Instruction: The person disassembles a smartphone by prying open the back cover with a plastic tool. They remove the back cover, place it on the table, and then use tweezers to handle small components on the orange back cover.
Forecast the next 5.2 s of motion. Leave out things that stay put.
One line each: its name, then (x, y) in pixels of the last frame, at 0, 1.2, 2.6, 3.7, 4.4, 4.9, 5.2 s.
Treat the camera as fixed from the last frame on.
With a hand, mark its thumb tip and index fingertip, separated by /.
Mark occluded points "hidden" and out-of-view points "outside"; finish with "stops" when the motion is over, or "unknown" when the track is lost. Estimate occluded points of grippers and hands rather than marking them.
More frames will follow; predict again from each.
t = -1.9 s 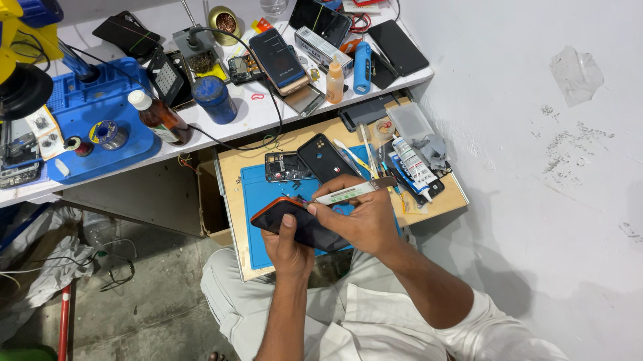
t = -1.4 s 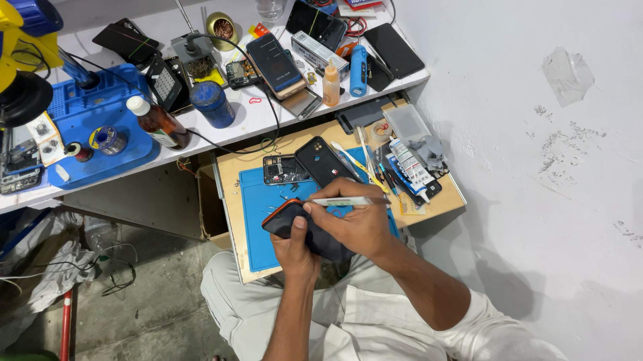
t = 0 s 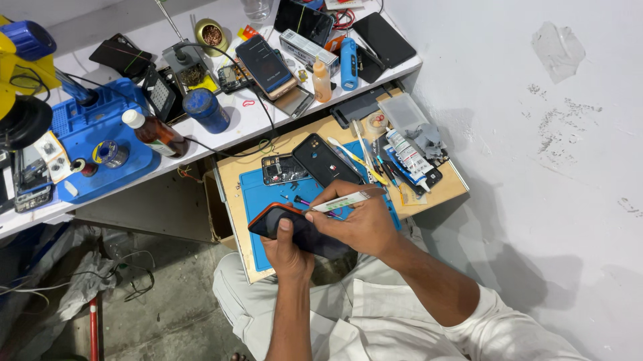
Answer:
black smartphone body: (299, 231) (299, 230) (307, 230) (294, 185) (298, 186) (300, 193) (300, 201)
orange phone back cover: (282, 207) (277, 205) (291, 204) (297, 181) (303, 184) (309, 186) (311, 190)
flat pry tool with white label: (347, 201) (339, 183) (337, 160) (354, 161) stops
left hand: (286, 220)/(282, 209) (276, 224)/(278, 199) (300, 217)/(299, 202) (304, 182)/(273, 165) (317, 194)/(272, 171) (314, 202)/(278, 179) (311, 207)/(277, 181)
right hand: (312, 218)/(318, 210) (308, 210)/(309, 201) (311, 193)/(314, 187) (327, 213)/(324, 191) (334, 216)/(332, 191) (333, 219)/(334, 191) (336, 213)/(325, 191)

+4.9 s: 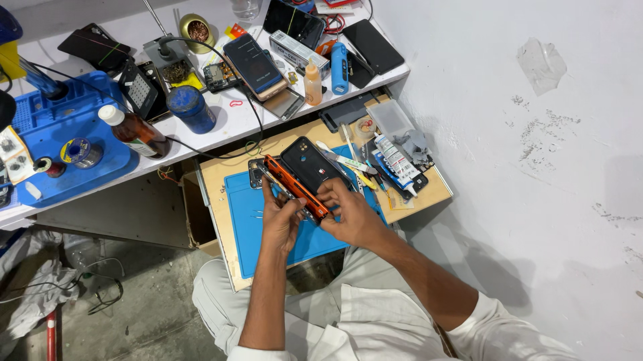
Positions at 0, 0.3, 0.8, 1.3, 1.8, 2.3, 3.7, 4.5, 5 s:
black smartphone body: (288, 194) (288, 201) (275, 213) (263, 231) (271, 229) stops
orange phone back cover: (297, 187) (299, 190) (291, 209) (279, 221) (287, 220) (286, 221) (289, 232) stops
left hand: (302, 203)/(264, 179) (299, 207)/(263, 181) (290, 227)/(269, 192) (273, 240)/(264, 205) (284, 242)/(258, 205) (281, 245)/(263, 204) (285, 236)/(253, 207) stops
right hand: (322, 220)/(323, 191) (325, 214)/(314, 192) (312, 231)/(307, 215) (300, 237)/(296, 224) (300, 223)/(298, 207) (289, 217)/(286, 199) (277, 219)/(275, 214) (272, 212)/(278, 217) (274, 209)/(283, 217)

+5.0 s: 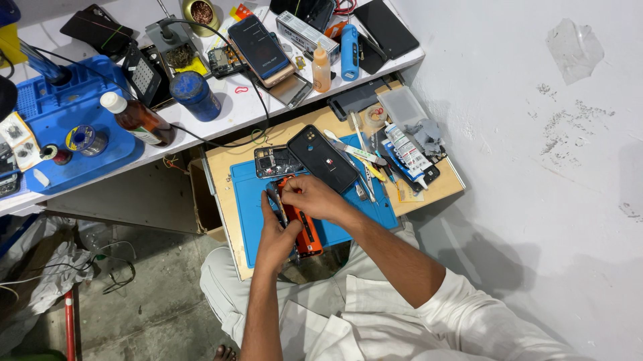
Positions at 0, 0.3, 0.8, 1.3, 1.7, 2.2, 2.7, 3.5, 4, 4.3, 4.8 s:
black smartphone body: (280, 216) (279, 216) (272, 214) (260, 224) (259, 231) (283, 218) (285, 214) (289, 213) (291, 217) (291, 217) (288, 204)
orange phone back cover: (301, 221) (300, 220) (296, 215) (298, 208) (325, 175) (325, 169) stops
left hand: (296, 223)/(263, 194) (295, 221)/(263, 193) (288, 220)/(261, 195) (264, 228)/(269, 208) (259, 228)/(263, 200) (277, 206)/(271, 190) (303, 221)/(263, 190) (312, 223)/(262, 187) (302, 233)/(261, 191) (300, 235)/(260, 193) (276, 224)/(249, 188)
right hand: (283, 198)/(292, 206) (282, 195)/(292, 205) (300, 208)/(291, 195) (308, 198)/(300, 184) (333, 164)/(325, 149) (321, 183)/(320, 176) (300, 197)/(296, 199) (307, 196)/(304, 197) (309, 197)/(305, 199) (311, 197)/(306, 198) (301, 204)/(297, 185)

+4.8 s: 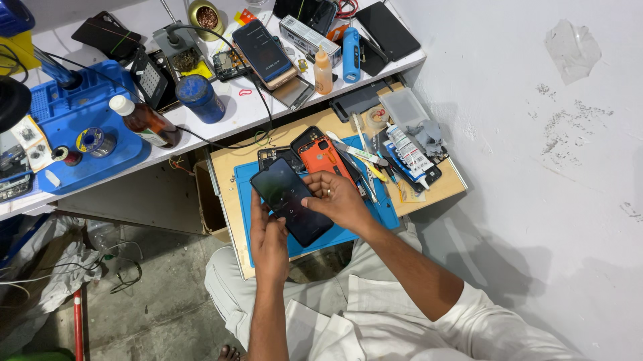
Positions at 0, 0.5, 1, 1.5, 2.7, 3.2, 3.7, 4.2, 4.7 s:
black smartphone body: (291, 203) (293, 203) (294, 206) (292, 205) (269, 235) (272, 231) (274, 228) (279, 225) (275, 218)
orange phone back cover: (327, 165) (327, 165) (327, 165) (327, 165) (329, 169) (371, 142) (396, 148) (345, 173) (356, 155)
left hand: (279, 221)/(253, 186) (280, 223)/(258, 188) (277, 225)/(259, 191) (272, 222)/(258, 190) (244, 232)/(263, 218) (270, 243)/(268, 230) (271, 245)/(271, 246) (275, 241)/(273, 248) (275, 230)/(272, 235)
right hand: (303, 203)/(300, 184) (306, 199)/(303, 184) (306, 193)/(303, 186) (312, 188)/(302, 186) (324, 205)/(346, 157) (372, 175)/(395, 134) (391, 189)/(418, 148) (349, 213)/(362, 167) (361, 192)/(376, 147)

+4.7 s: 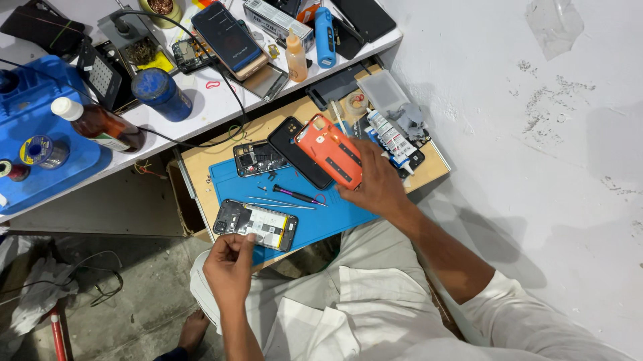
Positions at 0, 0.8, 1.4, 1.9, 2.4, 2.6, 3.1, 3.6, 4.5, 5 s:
orange phone back cover: (332, 151) (364, 132) (362, 135) (309, 164) (292, 157) (337, 128) (365, 131) (331, 188) (307, 249) (296, 247)
left hand: (252, 236)/(249, 242) (321, 183)/(310, 169) (352, 155)/(349, 143) (283, 173)/(288, 162) (269, 160)/(287, 141) (257, 165)/(282, 147) (285, 152)/(317, 133) (301, 182)/(284, 162) (274, 258)/(265, 206) (262, 275)/(255, 217)
right hand: (340, 187)/(352, 140) (365, 172)/(387, 122) (359, 175)/(387, 124) (321, 184)/(320, 150) (324, 176)/(311, 156) (350, 152)/(347, 136) (374, 152)/(372, 137) (353, 197)/(346, 185) (297, 218)/(295, 222) (316, 221)/(305, 223)

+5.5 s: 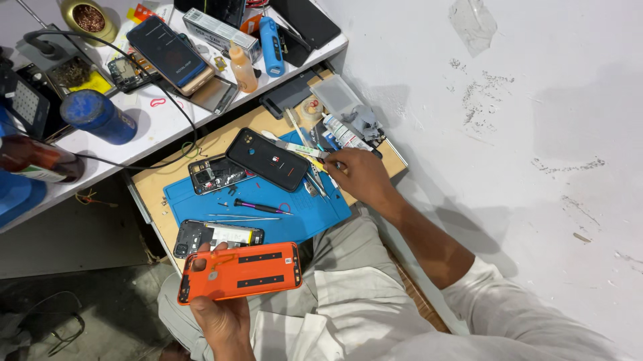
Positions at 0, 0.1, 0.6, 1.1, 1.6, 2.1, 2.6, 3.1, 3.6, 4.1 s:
orange phone back cover: (240, 272) (239, 272) (235, 276) (240, 277) (249, 273) (307, 219) (306, 225) (294, 236) (286, 237) (280, 240)
cream cleaning brush: (298, 129) (298, 129) (293, 112) (288, 109) (317, 91) (357, 193) (333, 197) (303, 122) (312, 146) (312, 146)
grey cloth: (366, 122) (366, 122) (366, 122) (366, 122) (366, 122) (366, 122) (366, 122) (366, 122) (367, 114) (319, 181)
left hand: (197, 305)/(202, 254) (196, 305)/(201, 252) (190, 312)/(201, 255) (194, 308)/(204, 256) (206, 299)/(217, 252) (283, 241)/(272, 193) (316, 251)/(283, 196) (271, 251)/(257, 213) (260, 248)/(250, 216) (252, 251)/(243, 217)
right hand: (326, 168)/(326, 161) (317, 160)/(318, 155) (291, 126)/(303, 112) (288, 117)/(297, 109) (315, 76)/(320, 72) (351, 200)/(339, 177) (320, 216)/(313, 200) (300, 131)/(306, 121) (373, 117)/(373, 109) (351, 150)/(360, 135)

